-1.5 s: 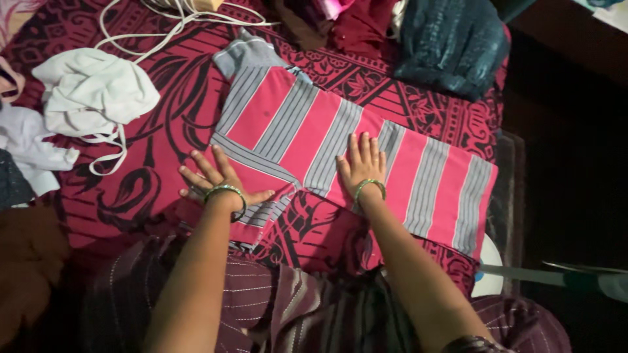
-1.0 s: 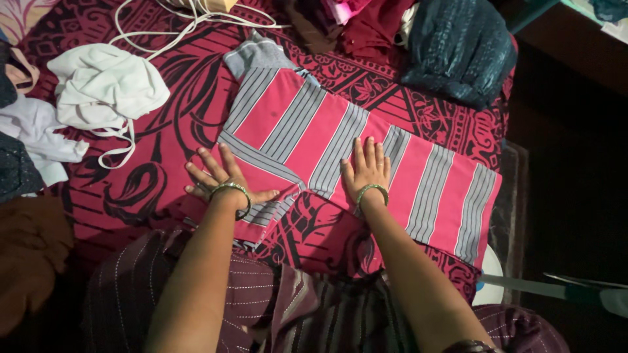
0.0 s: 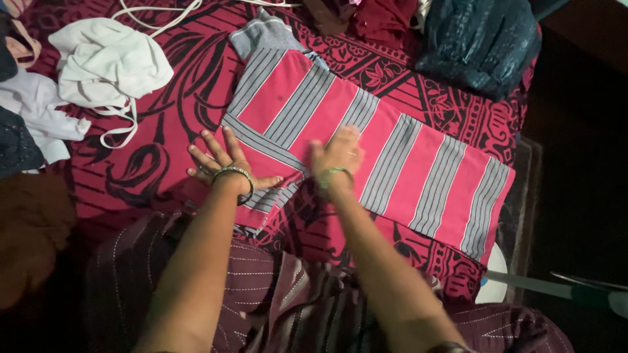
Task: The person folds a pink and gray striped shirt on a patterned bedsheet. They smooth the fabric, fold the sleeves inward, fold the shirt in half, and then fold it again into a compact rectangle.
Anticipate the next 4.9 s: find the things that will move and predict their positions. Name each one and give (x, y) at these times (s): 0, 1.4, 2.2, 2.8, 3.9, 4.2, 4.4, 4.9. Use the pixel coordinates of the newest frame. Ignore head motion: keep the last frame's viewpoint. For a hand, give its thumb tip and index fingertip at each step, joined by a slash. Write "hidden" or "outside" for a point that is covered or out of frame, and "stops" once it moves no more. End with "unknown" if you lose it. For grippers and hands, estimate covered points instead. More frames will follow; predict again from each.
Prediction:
pink and gray striped shirt: (351, 129) (351, 129) (351, 129) (351, 129) (341, 154) (350, 162) (347, 155) (298, 208)
left hand: (280, 182)/(220, 128) (279, 191)/(219, 133) (276, 189)/(216, 132) (290, 172)/(236, 128) (217, 168)/(180, 174) (218, 152)/(219, 151) (208, 147)/(213, 139) (179, 140)/(191, 123)
right hand: (315, 143)/(346, 125) (379, 140)/(402, 122) (371, 142)/(393, 121) (392, 192)/(419, 172) (391, 211)/(385, 218) (385, 207)/(356, 214) (432, 214)/(413, 211) (525, 256)/(523, 245)

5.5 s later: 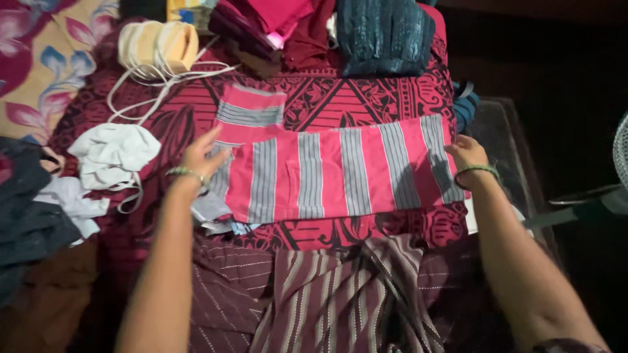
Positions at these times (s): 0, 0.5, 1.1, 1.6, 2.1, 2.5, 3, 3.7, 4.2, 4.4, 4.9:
pink and gray striped shirt: (314, 175) (319, 166) (321, 175) (316, 178) (311, 176) (311, 170) (319, 169) (325, 168) stops
left hand: (227, 153)/(215, 125) (202, 216)/(190, 199) (192, 198)/(186, 191) (227, 176)/(220, 174) (225, 171)/(224, 170) (219, 176)/(216, 176) (243, 172)/(242, 167) (255, 172)/(257, 161) (256, 161)/(264, 156) (252, 160)/(260, 151) (258, 176)/(226, 136)
right hand: (442, 144)/(450, 136) (442, 160)/(468, 172) (437, 164)/(469, 140) (256, 136)/(254, 132) (227, 111)/(226, 112) (233, 99)/(230, 97) (250, 156)/(237, 135) (245, 79)/(249, 72) (243, 137)/(233, 120) (240, 108)/(234, 89) (245, 153)/(241, 130)

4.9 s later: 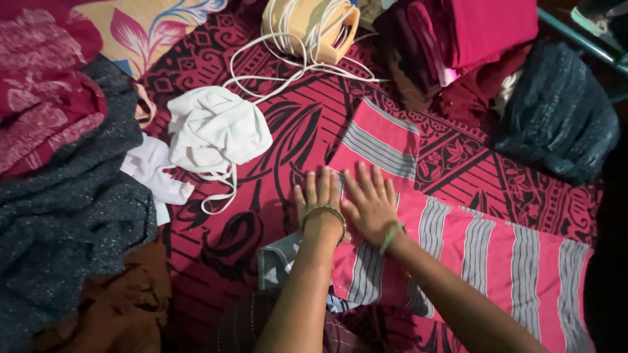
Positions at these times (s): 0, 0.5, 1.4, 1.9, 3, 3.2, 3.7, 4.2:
left hand: (349, 233)/(332, 170) (334, 207)/(332, 165) (374, 239)/(361, 178) (394, 254)/(381, 191) (397, 216)/(389, 182) (395, 216)/(388, 182) (392, 216)/(384, 182) (404, 246)/(405, 217)
right hand: (346, 199)/(350, 169) (353, 133)/(370, 107) (490, 226)/(520, 212) (499, 249)/(507, 223) (519, 232)/(523, 229) (551, 231)/(562, 236) (546, 261)/(574, 246) (539, 303)/(535, 301)

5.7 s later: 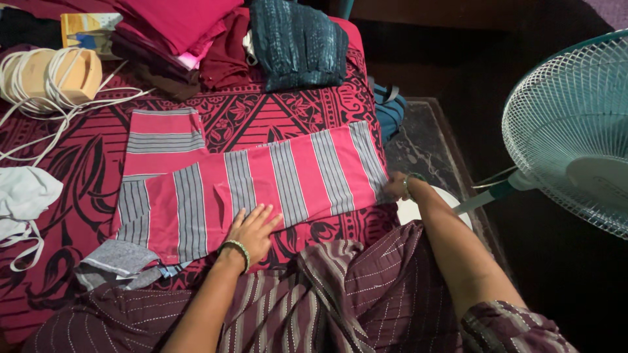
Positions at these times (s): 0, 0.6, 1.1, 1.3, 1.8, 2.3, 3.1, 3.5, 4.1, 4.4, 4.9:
pink and gray striped shirt: (243, 191) (242, 190) (225, 188) stops
left hand: (266, 237)/(279, 215) (283, 238)/(286, 216) (195, 204)/(175, 190) (220, 208)/(199, 190) (254, 200)/(250, 177) (263, 145)/(245, 123) (334, 146)/(341, 127) (337, 144)/(330, 118) (180, 224)/(145, 196) (181, 243)/(143, 196) (185, 238)/(147, 191)
right hand: (383, 190)/(387, 188) (388, 193)/(389, 191) (386, 194)/(386, 192) (379, 182)/(387, 161) (316, 187)/(326, 148) (318, 205)/(330, 152) (330, 193)/(341, 157) (317, 198)/(335, 155) (322, 183)/(338, 150) (328, 175)/(341, 145) (334, 177)/(348, 148)

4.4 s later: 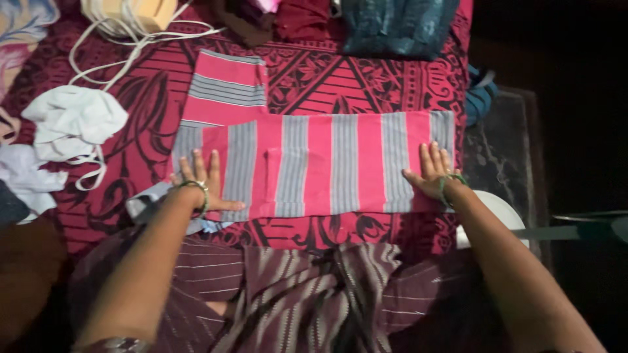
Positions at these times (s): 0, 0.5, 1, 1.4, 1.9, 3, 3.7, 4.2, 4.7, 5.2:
pink and gray striped shirt: (293, 165) (293, 165) (293, 165) (293, 165) (293, 165) (293, 165) (293, 165) (306, 163) (277, 165) (291, 177)
left hand: (243, 209)/(213, 152) (248, 206)/(218, 148) (250, 204)/(219, 145) (235, 199)/(223, 140) (251, 200)/(223, 142) (253, 199)/(223, 141) (227, 187)/(225, 179) (180, 115)/(182, 111) (182, 114)/(185, 123) (222, 148)/(221, 126)
right hand: (404, 174)/(426, 144) (409, 177)/(431, 149) (400, 168)/(424, 142) (213, 171)/(219, 142) (413, 141)/(441, 121) (385, 119)/(411, 100) (405, 156)/(426, 128) (247, 78)/(260, 48) (224, 159)/(214, 145) (226, 160)/(227, 142)

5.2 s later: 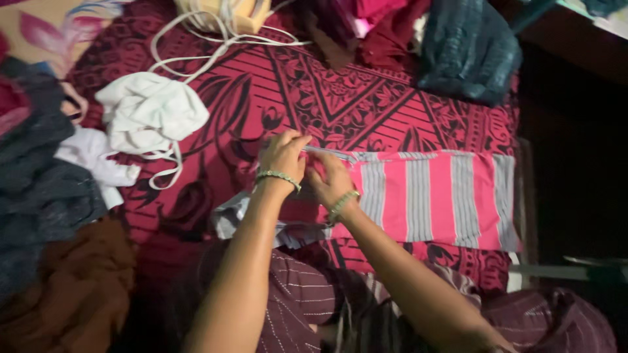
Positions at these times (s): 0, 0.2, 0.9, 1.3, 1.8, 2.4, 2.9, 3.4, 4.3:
pink and gray striped shirt: (373, 196) (375, 192) (375, 192) (371, 191) (371, 199) (414, 195) (424, 200) (432, 203) (433, 194)
left hand: (299, 158)/(302, 135) (307, 199)/(303, 144) (306, 197)/(303, 137) (254, 180)/(219, 164) (279, 181)/(268, 169) (485, 176)/(478, 167) (398, 221)/(382, 192) (383, 229)/(380, 191) (399, 194)/(397, 160)
right hand: (309, 172)/(308, 153) (318, 177)/(335, 146) (462, 173)/(490, 158) (428, 247)/(427, 210) (478, 223)/(477, 201) (509, 202)/(482, 208) (476, 204)/(482, 193) (458, 169)/(467, 158) (397, 183)/(405, 156)

